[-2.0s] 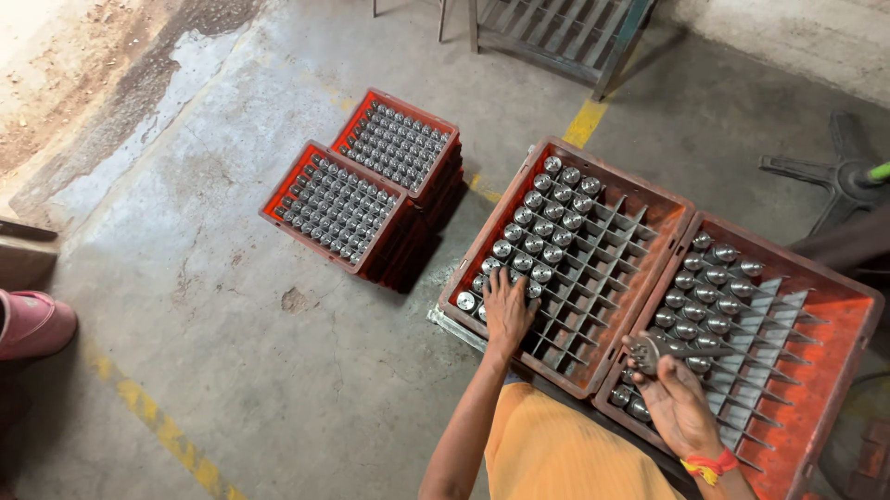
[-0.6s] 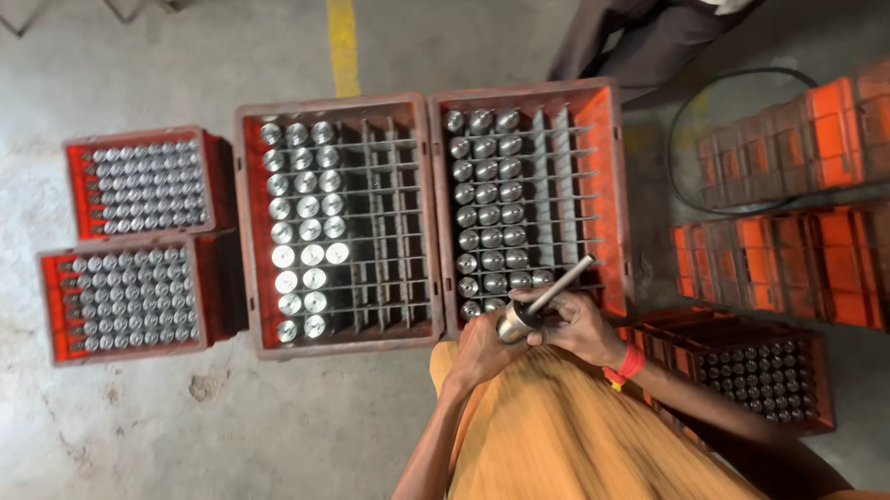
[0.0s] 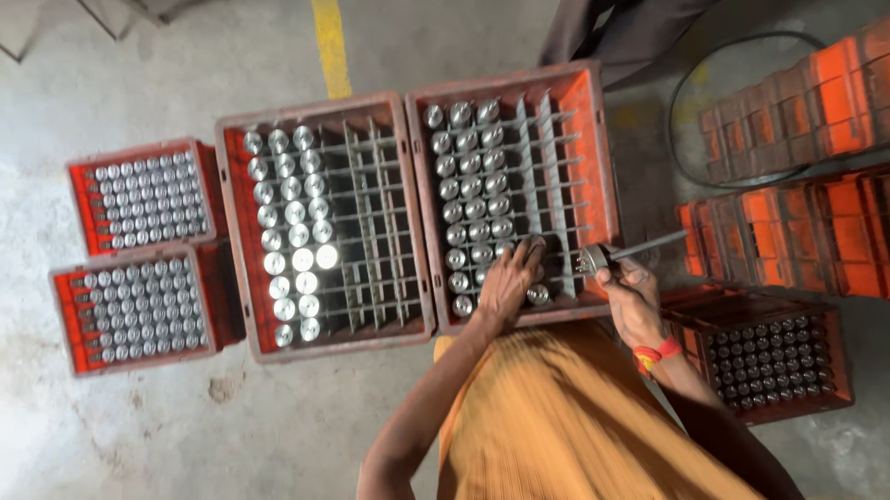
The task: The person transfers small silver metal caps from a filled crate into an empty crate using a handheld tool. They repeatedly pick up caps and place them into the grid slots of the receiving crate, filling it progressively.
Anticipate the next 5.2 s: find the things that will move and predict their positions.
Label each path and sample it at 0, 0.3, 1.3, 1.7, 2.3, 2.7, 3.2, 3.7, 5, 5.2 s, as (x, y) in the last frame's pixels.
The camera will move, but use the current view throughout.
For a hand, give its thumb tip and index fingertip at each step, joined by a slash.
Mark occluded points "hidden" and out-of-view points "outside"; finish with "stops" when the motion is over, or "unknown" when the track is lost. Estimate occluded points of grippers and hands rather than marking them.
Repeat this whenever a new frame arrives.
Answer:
metal pin gauge tool with rod handle: (616, 254) (613, 261) (513, 275) (562, 281) (641, 253) (613, 273) (568, 275) (516, 287) (666, 279) (637, 275)
silver metal cap: (327, 256) (327, 256) (461, 309) (517, 307) (552, 300) stops
silver metal cap: (323, 231) (323, 231) (323, 231) (323, 231) (323, 231) (323, 231) (300, 250) (472, 318) (589, 289) (589, 289)
left hand: (513, 290)/(541, 263) (470, 280)/(479, 253) (473, 311)/(458, 299) (529, 318)/(515, 297) (540, 319)/(562, 286) (403, 288)/(397, 268) (322, 252)/(293, 241) (488, 319)/(471, 311) (489, 295)/(486, 285) (349, 276)/(335, 257)
right hand: (599, 275)/(598, 256) (595, 281)/(594, 268) (501, 311)/(497, 273) (541, 314)/(542, 272) (612, 270)/(613, 250) (590, 288)/(591, 275) (548, 294)/(550, 267) (506, 326)/(500, 281) (642, 295)/(643, 272) (614, 290)/(615, 265)

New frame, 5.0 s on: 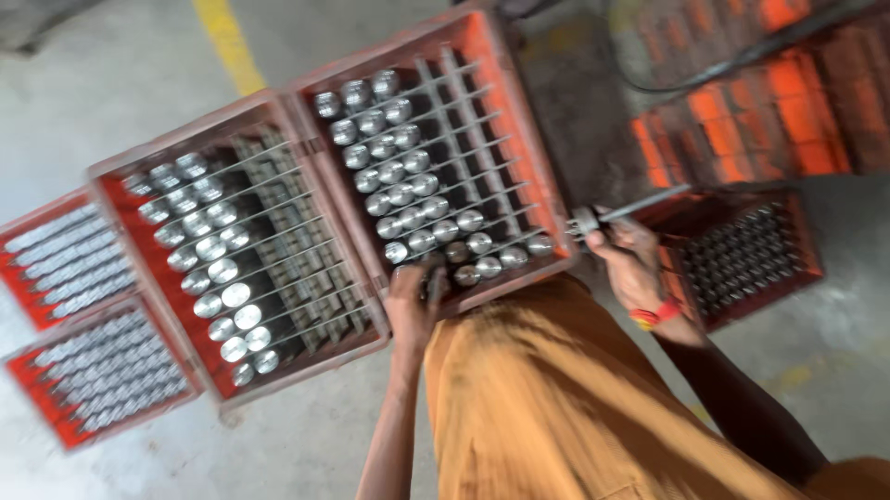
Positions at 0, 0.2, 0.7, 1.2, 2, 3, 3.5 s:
metal pin gauge tool with rod handle: (612, 214) (582, 217) (517, 254) (455, 252) (604, 184) (526, 248) (509, 271)
silver metal cap: (222, 214) (222, 214) (219, 250) (402, 300) (503, 233) (482, 235) (482, 235)
left hand: (439, 275)/(433, 265) (290, 292)/(268, 276) (245, 253)/(211, 245) (423, 290)/(408, 290) (496, 260)/(497, 215) (256, 204)/(211, 190) (259, 212)/(217, 194)
right hand: (591, 237)/(589, 212) (562, 238)/(560, 211) (502, 284)/(501, 251) (451, 292)/(440, 252) (578, 210)/(575, 183) (509, 274)/(508, 244) (491, 295)/(492, 266)

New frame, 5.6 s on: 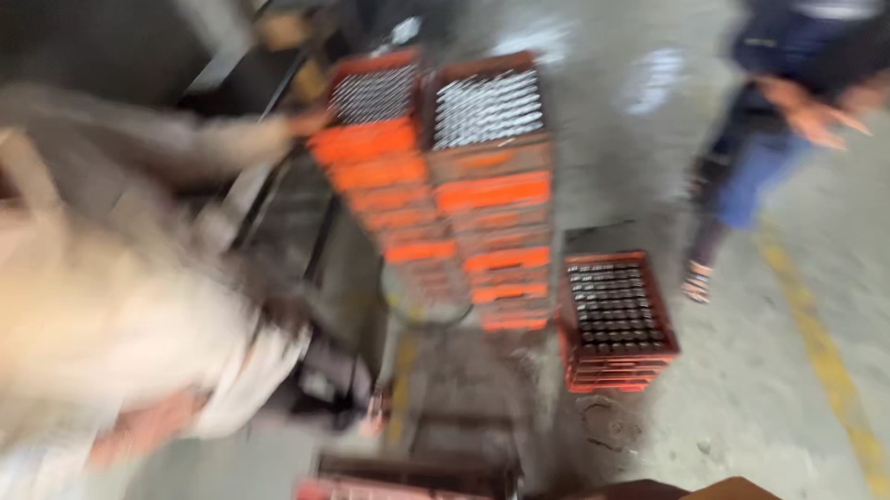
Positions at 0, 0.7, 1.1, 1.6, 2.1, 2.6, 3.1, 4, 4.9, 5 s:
metal pin gauge tool with rod handle: hidden outside outside outside outside outside (452, 464) outside outside outside
left hand: (296, 299)/(287, 293) outside outside outside outside outside outside outside outside outside

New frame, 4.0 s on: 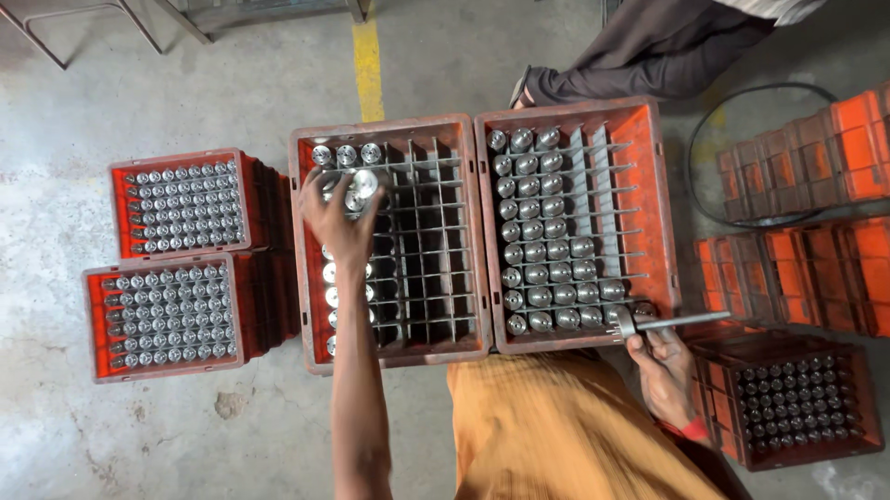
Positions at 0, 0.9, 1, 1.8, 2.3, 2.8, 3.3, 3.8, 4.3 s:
metal pin gauge tool with rod handle: (649, 324) (603, 328) (604, 322) (680, 291) (665, 318) (630, 315) (627, 339) (728, 297) (703, 315)
silver metal cap: (362, 186) (568, 354) (574, 352) (580, 227) stops
silver metal cap: (371, 153) (371, 153) (371, 153) (371, 153) (372, 154) (431, 281) (576, 360) (603, 276) (611, 269)
left hand: (385, 192)/(356, 178) (592, 365)/(571, 341) (601, 365)/(580, 338) (505, 228)/(516, 213) (386, 161)/(358, 145) (471, 272)/(451, 271) (586, 372)/(575, 354) (590, 319)/(592, 277) (489, 332)/(495, 309)
right hand: (627, 340)/(632, 320) (592, 363)/(579, 328) (603, 357)/(589, 324) (654, 314)/(660, 288) (642, 338)/(647, 310) (614, 346)/(612, 315) (606, 377)/(599, 337) (693, 318)/(699, 292) (676, 340)/(679, 309)

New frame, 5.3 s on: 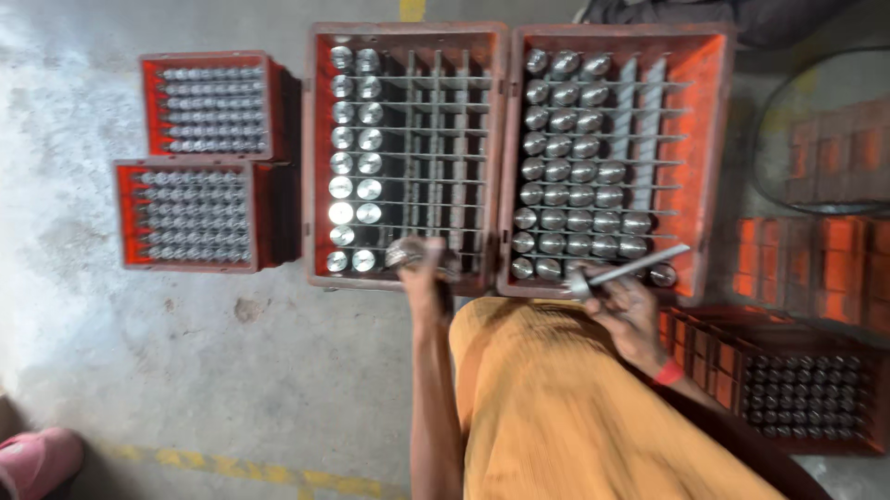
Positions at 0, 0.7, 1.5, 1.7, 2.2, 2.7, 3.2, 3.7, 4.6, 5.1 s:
metal pin gauge tool with rod handle: (608, 275) (644, 281) (719, 268) (681, 254) (619, 264) (616, 298) (768, 252) (732, 278) (609, 264) (620, 290)
silver metal cap: (406, 254) (599, 304) (663, 250) stops
silver metal cap: (363, 260) (363, 260) (363, 260) (365, 255) (338, 280) (575, 313) (665, 224) stops
silver metal cap: (341, 236) (341, 236) (341, 236) (341, 236) (341, 236) (341, 236) (341, 236) (341, 236) (391, 251) (582, 302)
left hand: (440, 243)/(430, 248) (615, 320)/(602, 288) (417, 264)/(409, 234) (372, 262)/(352, 251) (375, 283)/(363, 267) (595, 331)/(581, 306) (622, 271)/(622, 225) (465, 266)/(467, 235) (422, 242)/(413, 246) (600, 319)/(585, 292)
right hand: (587, 302)/(590, 270) (638, 306)/(635, 276) (684, 288)/(695, 259) (652, 278)/(660, 251) (598, 290)/(597, 260) (599, 329)/(597, 292) (725, 269)/(731, 246) (701, 299)/(708, 271) (590, 295)/(588, 262) (600, 317)/(599, 287)

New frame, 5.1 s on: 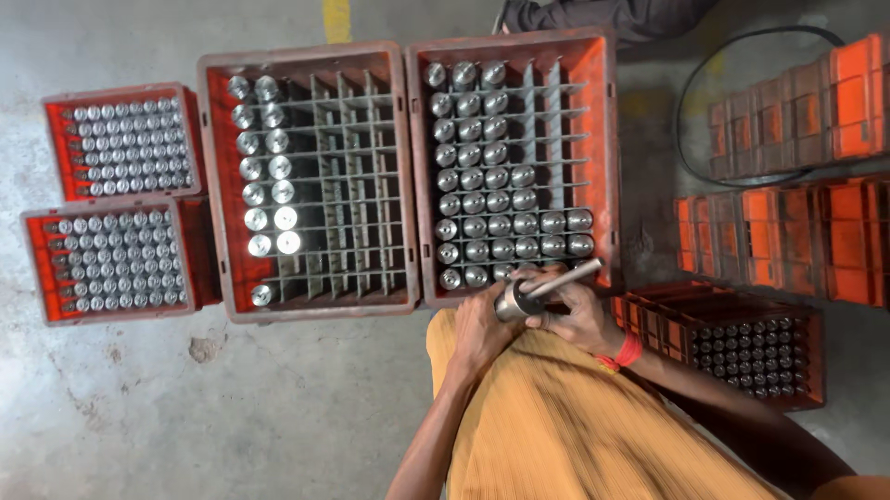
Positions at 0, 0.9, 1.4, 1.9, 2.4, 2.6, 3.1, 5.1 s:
metal pin gauge tool with rod handle: (544, 287) (629, 256) (536, 256) (542, 256) (536, 276) (549, 279) (630, 248) hidden
silver metal cap: (509, 304) (551, 195) (551, 195) (551, 195) (551, 195) (551, 195) hidden hidden
silver metal cap: (261, 294) (261, 294) (265, 298) (269, 302) (498, 307) (516, 310) (570, 199) hidden
left hand: (530, 318)/(513, 293) (379, 267)/(378, 250) (280, 279)/(260, 278) (309, 290)/(296, 282) (517, 318)/(502, 302) (537, 322)/(526, 298) (547, 224)/(568, 195) unknown
right hand: (528, 316)/(525, 287) (602, 280)/(607, 253) (520, 282)/(518, 255) (525, 286)/(522, 259) (524, 310)/(519, 276) (546, 309)/(538, 278) (602, 273)/(609, 245) unknown

